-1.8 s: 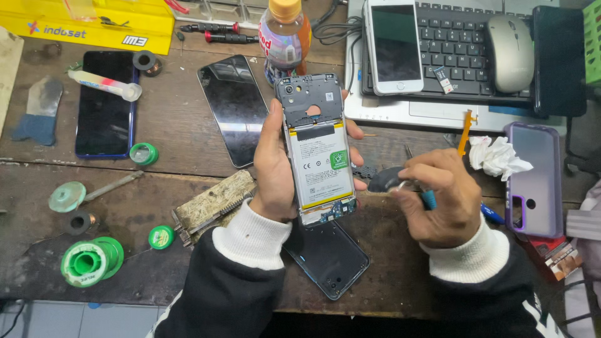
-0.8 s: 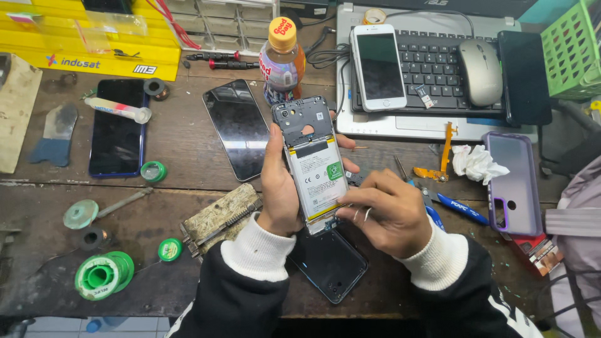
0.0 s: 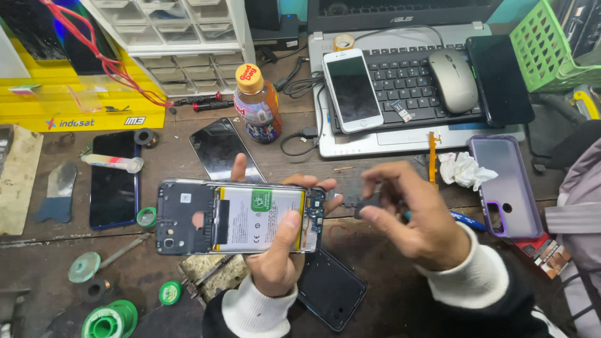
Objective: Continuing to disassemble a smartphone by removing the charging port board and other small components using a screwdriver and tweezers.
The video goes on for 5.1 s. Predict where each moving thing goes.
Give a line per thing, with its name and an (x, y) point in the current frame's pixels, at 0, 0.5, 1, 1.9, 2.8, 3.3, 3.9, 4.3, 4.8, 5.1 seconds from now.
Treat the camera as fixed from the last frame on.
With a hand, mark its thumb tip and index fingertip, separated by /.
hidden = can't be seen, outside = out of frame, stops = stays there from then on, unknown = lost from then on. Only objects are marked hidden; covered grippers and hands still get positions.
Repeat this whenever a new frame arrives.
opened smartphone with exposed battery: (239, 218) (248, 227) (258, 229) (266, 220) (266, 201) (266, 202) (273, 200) (276, 197) (279, 197) (281, 197)
curved metal tweezers: (391, 197) (376, 203) (386, 195) (386, 195) (387, 194) (385, 196) stops
small blue charging port board: (316, 208) (328, 212) (335, 217) (337, 219) (335, 217) (335, 218) (338, 225) (339, 226) (340, 230) (340, 232)
left hand: (291, 214)/(242, 159) (312, 219)/(277, 182) (321, 222)/(294, 194) (328, 221)/(306, 188) (323, 214)/(306, 179) (324, 216)/(306, 180) (328, 220)/(315, 183) (329, 219)/(316, 181) (330, 221)/(320, 182) (330, 223)/(321, 183)
right hand: (364, 213)/(365, 178) (385, 212)/(365, 205) (382, 197)/(363, 200) (374, 202)/(362, 198) (378, 200)/(363, 195) (375, 204)/(359, 198) (373, 203)/(362, 203) (377, 202)/(362, 205) (377, 203)/(366, 209) (377, 204)/(366, 212)

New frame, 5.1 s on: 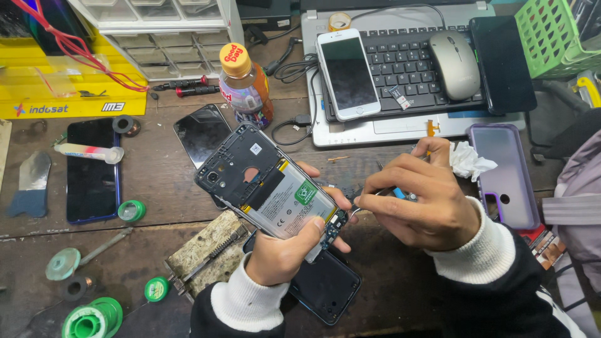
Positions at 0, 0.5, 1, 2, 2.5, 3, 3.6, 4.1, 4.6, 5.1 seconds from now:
opened smartphone with exposed battery: (271, 191) (272, 189) (272, 189) (276, 186) (287, 188) (291, 190) (288, 188) (293, 189) (293, 190) (297, 191)
curved metal tweezers: (384, 193) (383, 193) (381, 202) (381, 198) (382, 202) (378, 199) (374, 197) (371, 201) (357, 220) (351, 221)
small blue charging port board: (334, 227) (335, 226) (336, 228) (338, 230) (341, 236) (340, 240) (338, 238) (340, 238) (334, 248) (330, 250)
left hand: (325, 218)/(314, 175) (325, 217)/(315, 173) (321, 218)/(314, 176) (325, 220)/(320, 175) (333, 225)/(331, 177) (334, 225)/(335, 180) (331, 224)/(331, 178) (335, 222)/(334, 179) (320, 231)/(335, 181) (324, 230)/(341, 185)
right hand: (374, 198)/(363, 206) (373, 192)/(362, 204) (386, 210)/(364, 211) (371, 206)/(360, 205) (368, 213)/(358, 213) (366, 211)/(359, 213) (381, 201)/(356, 211) (368, 212)/(360, 216) (352, 219)/(343, 237) (346, 219)/(341, 235)

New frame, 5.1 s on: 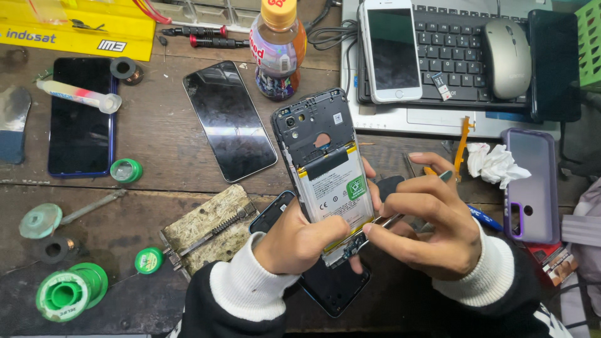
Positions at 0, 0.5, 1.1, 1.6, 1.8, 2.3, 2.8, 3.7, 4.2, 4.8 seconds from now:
opened smartphone with exposed battery: (325, 177) (329, 179) (339, 173) (321, 167) (316, 164) (305, 158) (321, 164) (345, 168) stops
curved metal tweezers: (393, 220) (384, 220) (374, 221) (423, 176) (404, 178) (406, 167) (406, 167) hidden hidden hidden
small blue charging port board: (354, 246) (349, 247) (345, 249) (402, 254) (402, 254) (402, 254) (417, 231) (400, 166) (395, 164) (401, 169)
left hand: (352, 224)/(375, 176) (357, 221)/(373, 182) (349, 226)/(379, 182) (332, 219)/(373, 164) (329, 212)/(367, 162) (325, 208)/(362, 156) (339, 208)/(371, 165) (356, 220)/(382, 173) (344, 218)/(376, 163) (337, 226)/(383, 165)
right hand: (375, 214)/(369, 231) (390, 210)/(364, 230) (378, 226)/(362, 234) (420, 173)/(419, 170) (398, 177)/(399, 173) (421, 252)/(435, 234) (418, 231)/(414, 226) (394, 171)/(395, 161) (405, 167)/(401, 157) (407, 170)/(398, 165)

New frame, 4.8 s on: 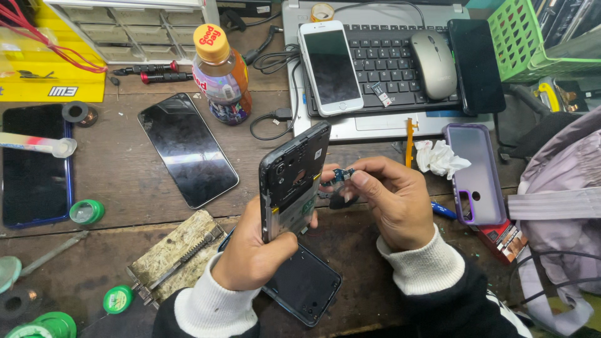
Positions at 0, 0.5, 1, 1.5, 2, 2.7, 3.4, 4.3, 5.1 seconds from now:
opened smartphone with exposed battery: (293, 184) (294, 183) (287, 181) (292, 182) (295, 184) (307, 187) (299, 186) (301, 191) (289, 217)
small blue charging port board: (339, 177) (339, 178) (337, 182) (335, 183) (336, 183) (339, 186) (343, 187) (346, 191) (364, 218)
left hand: (293, 238)/(327, 175) (294, 237)/(327, 175) (296, 232)/(326, 179) (298, 231)/(328, 178) (296, 235)/(331, 180) (298, 237)/(314, 230) (299, 238)/(326, 219) (302, 239)/(335, 182) (301, 265)/(347, 207)
right hand: (355, 176)/(347, 172) (349, 183)/(353, 179) (359, 181)/(344, 182) (346, 182)/(345, 176) (347, 182)/(346, 184) (352, 181)/(348, 182) (352, 192)/(354, 169) (354, 197)/(348, 188) (373, 232)/(373, 213)

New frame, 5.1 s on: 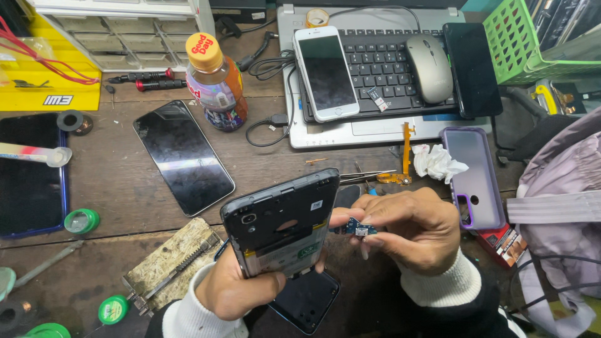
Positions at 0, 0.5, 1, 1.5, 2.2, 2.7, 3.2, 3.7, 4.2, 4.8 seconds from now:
opened smartphone with exposed battery: (283, 228) (281, 235) (280, 199) (273, 198) (209, 182) (143, 187) (163, 213) (218, 250) (234, 254) (243, 262)
small blue charging port board: (358, 228) (360, 230) (339, 200) (326, 193) (337, 205) (324, 238) (331, 239) stops
light blue screwdriver: (373, 192) (373, 192) (373, 192) (373, 192) (373, 192) (373, 192) (373, 192) (432, 235) (317, 213) (337, 212)
left hand: (295, 277)/(341, 217) (314, 269)/(350, 222) (294, 245)/(318, 185) (276, 241)/(313, 180) (230, 224)/(216, 131) (145, 227)/(172, 127) (153, 240)/(115, 120) (214, 255)/(221, 170) (234, 252)/(238, 178) (251, 259)/(258, 193)
right hand: (368, 242)/(368, 223) (369, 239)/(371, 221) (355, 198)/(356, 189) (342, 206)/(345, 188) (350, 212)/(349, 203) (333, 246)/(337, 244) (399, 225)/(413, 206) (446, 225)/(447, 211) (360, 193)/(357, 186) (373, 202)/(374, 194)

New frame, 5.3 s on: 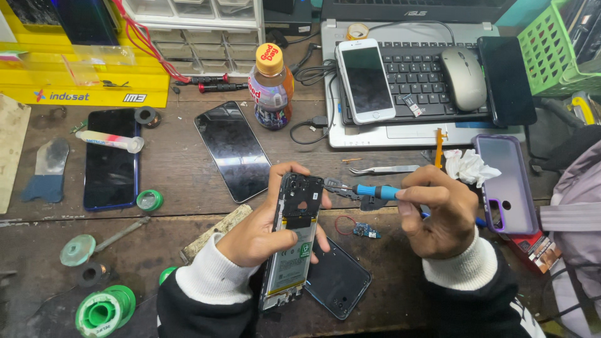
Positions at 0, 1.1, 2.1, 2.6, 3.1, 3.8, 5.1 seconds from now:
opened smartphone with exposed battery: (292, 240) (290, 241) (295, 240) (295, 240) (296, 238) (297, 241) (272, 290)
light blue screwdriver: (385, 192) (387, 196) (388, 189) (388, 188) (391, 188) (395, 188) (390, 214)
left hand: (302, 238)/(307, 180) (295, 225)/(308, 181) (290, 240)/(310, 182) (294, 238)/(311, 181) (294, 239)/(312, 180) (296, 239)/(313, 182) (288, 286)/(338, 212)
right hand: (405, 197)/(406, 197) (396, 198)/(403, 187) (380, 205)/(387, 175) (388, 194)/(380, 185) (392, 191)/(381, 182) (390, 194)/(381, 182) (378, 225)/(377, 213)

